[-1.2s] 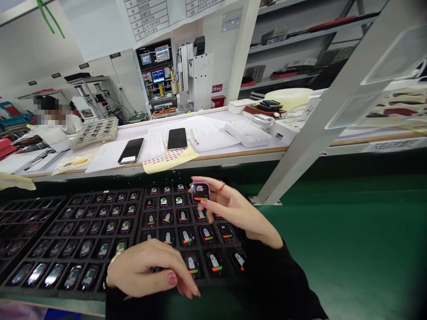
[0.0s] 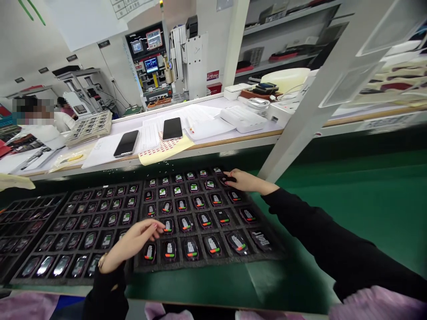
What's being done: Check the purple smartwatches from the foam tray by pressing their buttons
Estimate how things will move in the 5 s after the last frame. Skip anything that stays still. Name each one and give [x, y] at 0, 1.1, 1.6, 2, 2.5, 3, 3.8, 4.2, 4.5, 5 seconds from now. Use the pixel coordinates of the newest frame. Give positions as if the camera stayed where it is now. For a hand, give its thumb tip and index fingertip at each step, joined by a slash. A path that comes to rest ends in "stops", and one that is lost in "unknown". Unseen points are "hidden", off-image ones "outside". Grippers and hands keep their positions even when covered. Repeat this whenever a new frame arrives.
purple smartwatch: [209, 183] [212, 179] [193, 184] [180, 179] [184, 176] [183, 183] [168, 184] [154, 182] [166, 182] [166, 180]
purple smartwatch: [193, 187] [193, 187] [193, 187] [193, 187] [193, 187] [193, 187] [193, 187] [194, 187] [193, 184] [190, 174]
left hand: [158, 222]/[164, 228] [201, 194]/[201, 181] [192, 192]/[197, 168] [187, 184]/[181, 166] [176, 178]/[187, 168] [179, 190]/[191, 173] [179, 193]/[170, 168] [164, 186]/[156, 163] [176, 189]/[167, 165] [176, 186]/[167, 164]
right hand: [225, 180]/[222, 175] [209, 174]/[207, 175] [191, 174]/[188, 173] [183, 179]/[180, 184] [189, 174]/[189, 173] [188, 178]/[198, 182] [187, 182]/[190, 180] [188, 184]/[190, 183] [186, 179]/[189, 182] [185, 176]/[183, 168]

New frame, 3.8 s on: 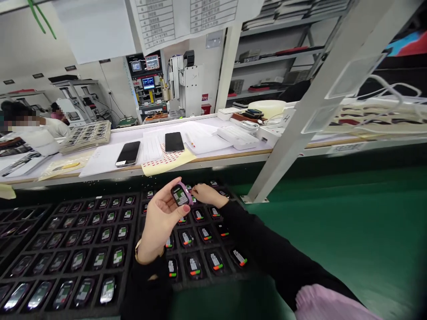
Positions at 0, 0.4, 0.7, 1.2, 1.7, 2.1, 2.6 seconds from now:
purple smartwatch: [181, 195] [168, 192] [178, 193] [175, 192] [178, 189] [183, 190] [182, 191]
purple smartwatch: [194, 199] [193, 200] [193, 196] [197, 186] stops
left hand: [193, 204]/[180, 179] [178, 197]/[165, 174] [188, 200]/[175, 176] [186, 198]/[175, 175] [173, 189]/[172, 173] [183, 192]/[181, 174] [181, 189]/[179, 174]
right hand: [187, 194]/[190, 192] [187, 197]/[189, 195] [187, 191]/[189, 194] [192, 188]/[189, 180] [195, 181]/[188, 176] [192, 183]/[188, 180] [196, 185]/[186, 176]

